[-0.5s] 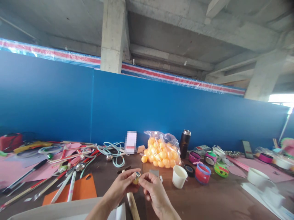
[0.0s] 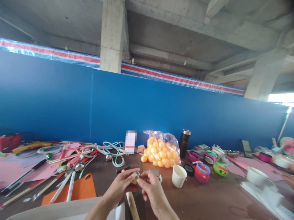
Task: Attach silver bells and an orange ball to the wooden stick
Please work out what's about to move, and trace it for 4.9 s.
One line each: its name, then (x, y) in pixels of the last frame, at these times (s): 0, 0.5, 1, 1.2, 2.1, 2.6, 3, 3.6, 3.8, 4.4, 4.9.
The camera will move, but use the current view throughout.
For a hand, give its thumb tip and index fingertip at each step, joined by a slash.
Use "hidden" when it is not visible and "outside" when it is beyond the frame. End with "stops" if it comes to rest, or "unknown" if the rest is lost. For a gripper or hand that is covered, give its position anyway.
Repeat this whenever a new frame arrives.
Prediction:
orange ball with silver bell: (136, 178) (136, 178) (135, 175) (130, 169) (110, 163) (110, 163) (110, 162) (110, 161) (110, 162) (108, 164) (108, 165)
wooden-handled hammer: (130, 196) (130, 196) (130, 196) (130, 196) (132, 174) (126, 178) (126, 179) (130, 175) (127, 176) (123, 181) (122, 182)
left hand: (136, 173)/(139, 169) (136, 175)/(140, 170) (134, 170)/(137, 166) (128, 166)/(131, 162) (109, 163)/(109, 161) (109, 163)/(108, 161) (108, 163)/(108, 161) (108, 162)/(109, 158) (108, 162)/(109, 158) (107, 163)/(108, 160) (107, 164)/(107, 161)
right hand: (139, 178)/(141, 179) (138, 178)/(141, 179) (140, 175)/(141, 179) (136, 188)/(138, 188) (133, 192)/(135, 188) (135, 200)/(133, 193) (136, 200)/(133, 194) (136, 196)/(135, 190) (134, 198)/(133, 192) (136, 203)/(131, 195) (134, 205)/(130, 196)

